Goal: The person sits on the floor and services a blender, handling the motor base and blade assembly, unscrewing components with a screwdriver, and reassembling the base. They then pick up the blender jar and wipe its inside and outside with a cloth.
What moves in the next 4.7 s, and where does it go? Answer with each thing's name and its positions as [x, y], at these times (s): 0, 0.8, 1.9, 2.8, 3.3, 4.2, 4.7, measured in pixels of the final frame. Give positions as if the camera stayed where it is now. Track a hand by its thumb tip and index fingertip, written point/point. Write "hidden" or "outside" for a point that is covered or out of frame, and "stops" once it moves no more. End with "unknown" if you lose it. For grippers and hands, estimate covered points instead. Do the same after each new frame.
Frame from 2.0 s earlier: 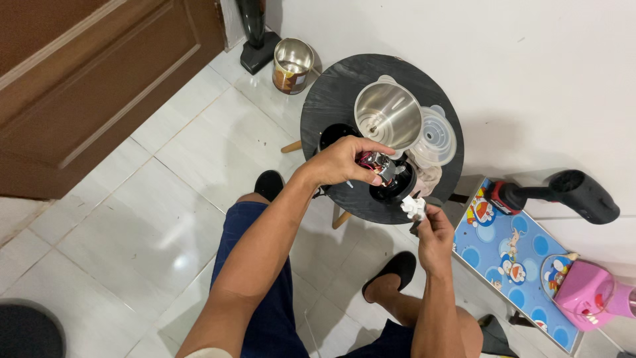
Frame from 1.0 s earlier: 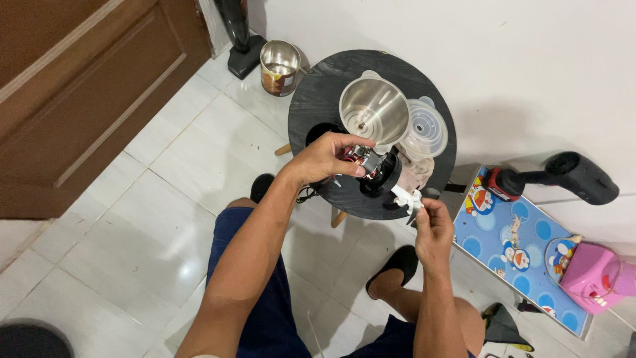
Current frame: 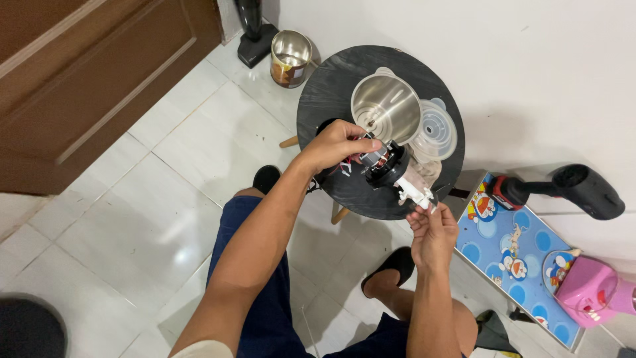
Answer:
motor assembly with round black cap: [381, 161] [386, 161] [384, 162] [386, 159] [381, 160] [331, 133] [321, 129]
white plastic blade assembly: [414, 194] [420, 193] [419, 195] [422, 193] [413, 194] [431, 189] [446, 125]
left hand: [378, 145]/[371, 154] [386, 144]/[377, 151] [379, 137]/[386, 140] [379, 132]/[377, 150] [370, 157]/[378, 140] [313, 110]/[330, 113] [303, 109]/[326, 114]
right hand: [434, 205]/[430, 205] [436, 206]/[443, 203] [433, 207]/[438, 204] [435, 205]/[443, 205] [431, 204]/[431, 204] [449, 208]/[451, 205] [462, 140]/[464, 140]

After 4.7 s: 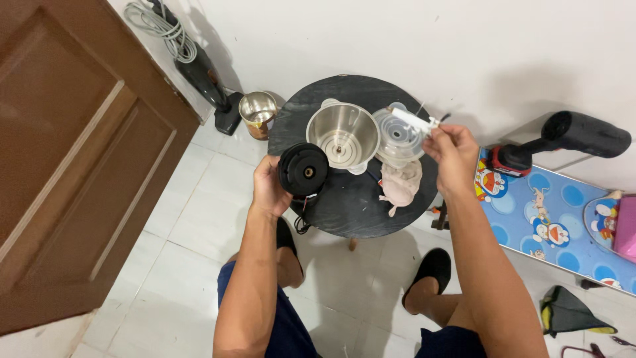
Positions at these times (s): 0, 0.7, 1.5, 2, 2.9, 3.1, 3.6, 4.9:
motor assembly with round black cap: [301, 169] [312, 184] [350, 157] [366, 152] [333, 173] [334, 172] [327, 168] [332, 159]
white plastic blade assembly: [416, 121] [366, 103] [363, 98] stops
black and steel motor housing: [269, 188] [269, 188] [269, 188] [269, 188] [287, 167] [285, 173] [288, 194] [294, 185]
left hand: [278, 158]/[300, 154] [288, 165]/[311, 161] [318, 154]/[330, 144] [336, 219]/[286, 166] [338, 215]/[298, 172] [335, 206]/[301, 170] [347, 210]/[293, 178] [294, 179]/[297, 165]
right hand: [437, 130]/[440, 129] [374, 96]/[381, 94] [353, 172]/[365, 130] [367, 164]/[380, 128] [338, 201]/[331, 144] [335, 197]/[330, 144] [321, 194]/[325, 144] [330, 183]/[331, 135]

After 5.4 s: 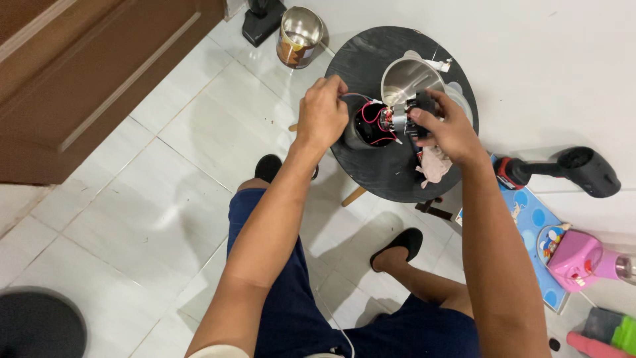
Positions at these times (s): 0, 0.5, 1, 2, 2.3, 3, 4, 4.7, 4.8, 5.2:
motor assembly with round black cap: [410, 117] [413, 101] [402, 118] [410, 130] [404, 133] [407, 144] [403, 148] [398, 146] [399, 146] [405, 147]
black and steel motor housing: [368, 127] [368, 127] [374, 128] [379, 137] [381, 141] [379, 151] stops
left hand: [337, 100]/[341, 91] [342, 115]/[342, 104] [359, 138]/[368, 98] [367, 163]/[361, 127] [380, 168]/[358, 131] [356, 139]/[370, 135] [356, 140]/[370, 121] [347, 143]/[357, 134] [349, 141]/[358, 133] [350, 132]/[356, 130]
right hand: [413, 111]/[424, 90] [429, 73]/[422, 96] [398, 107]/[420, 106] [399, 139]/[424, 109] [400, 146]/[418, 108] [416, 169]/[412, 116] [408, 172]/[405, 122] [400, 173]/[400, 120] [401, 172]/[402, 120] [406, 171]/[407, 119]

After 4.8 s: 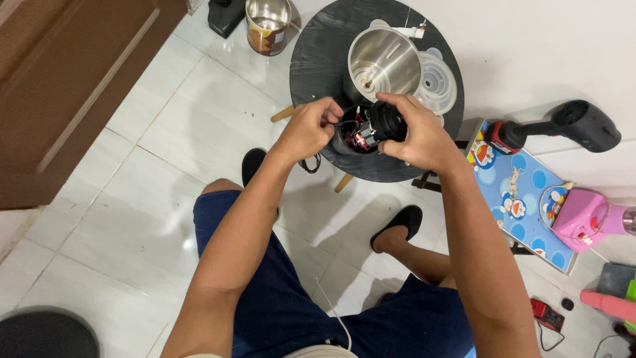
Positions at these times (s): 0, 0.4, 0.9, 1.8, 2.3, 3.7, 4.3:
motor assembly with round black cap: [379, 124] [385, 124] [395, 127] [418, 132] [421, 133] [395, 128] [387, 129]
black and steel motor housing: [355, 134] [355, 134] [367, 134] [385, 144] [387, 145] [371, 144] [366, 142]
left hand: [329, 125]/[338, 116] [329, 115]/[336, 113] [351, 122]/[354, 113] [380, 133]/[383, 123] [380, 127]/[384, 122] [377, 141]/[376, 129] [365, 130]/[363, 131]
right hand: [384, 152]/[379, 96] [388, 149]/[383, 94] [406, 148]/[398, 97] [431, 153]/[420, 104] [429, 155]/[425, 106] [386, 151]/[397, 101] [380, 151]/[388, 100]

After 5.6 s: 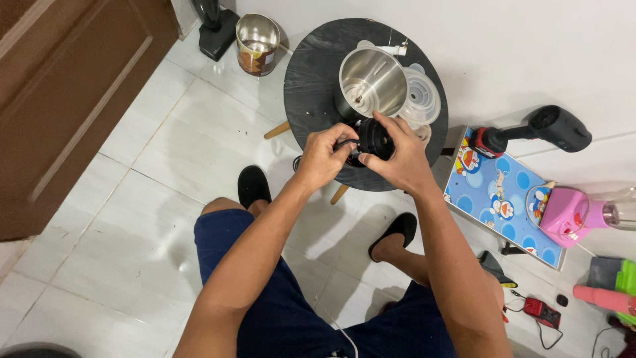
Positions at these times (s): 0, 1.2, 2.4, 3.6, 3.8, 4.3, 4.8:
motor assembly with round black cap: [373, 139] [365, 139] [354, 128] [347, 136] [346, 137] [322, 124] [319, 126]
left hand: [353, 143]/[355, 138] [347, 141]/[351, 131] [329, 114]/[332, 114] [327, 123]/[332, 117] [323, 125]/[329, 117] [299, 110]/[312, 110] [299, 108]/[313, 109]
right hand: [363, 160]/[375, 112] [348, 162]/[370, 110] [358, 135]/[357, 100] [350, 161]/[360, 111] [350, 163]/[359, 112] [353, 145]/[350, 117] [330, 180]/[349, 120]

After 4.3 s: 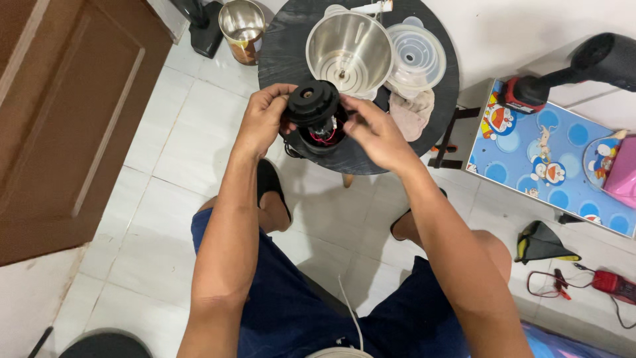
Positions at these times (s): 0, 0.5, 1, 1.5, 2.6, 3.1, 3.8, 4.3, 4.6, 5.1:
motor assembly with round black cap: [314, 107] [308, 111] [325, 120] [338, 125] [346, 125] [348, 121] [345, 132] [351, 133] stops
black and steel motor housing: [320, 138] [328, 141] [325, 147] [327, 148] [333, 149] [329, 145] [336, 157] [340, 157] stops
left hand: [286, 96]/[301, 93] [284, 95]/[300, 93] [301, 101]/[317, 98] [312, 112]/[320, 104] [321, 115]/[327, 105] [324, 109]/[329, 101] [327, 108]/[338, 102] [333, 111]/[345, 103] [333, 108]/[345, 102] [333, 106]/[345, 100]
right hand: [346, 126]/[341, 94] [325, 167]/[339, 99] [333, 162]/[336, 112] [346, 160]/[351, 99] [362, 155]/[353, 97] [361, 152]/[355, 88] [350, 168]/[376, 94] [349, 170]/[382, 100] stops

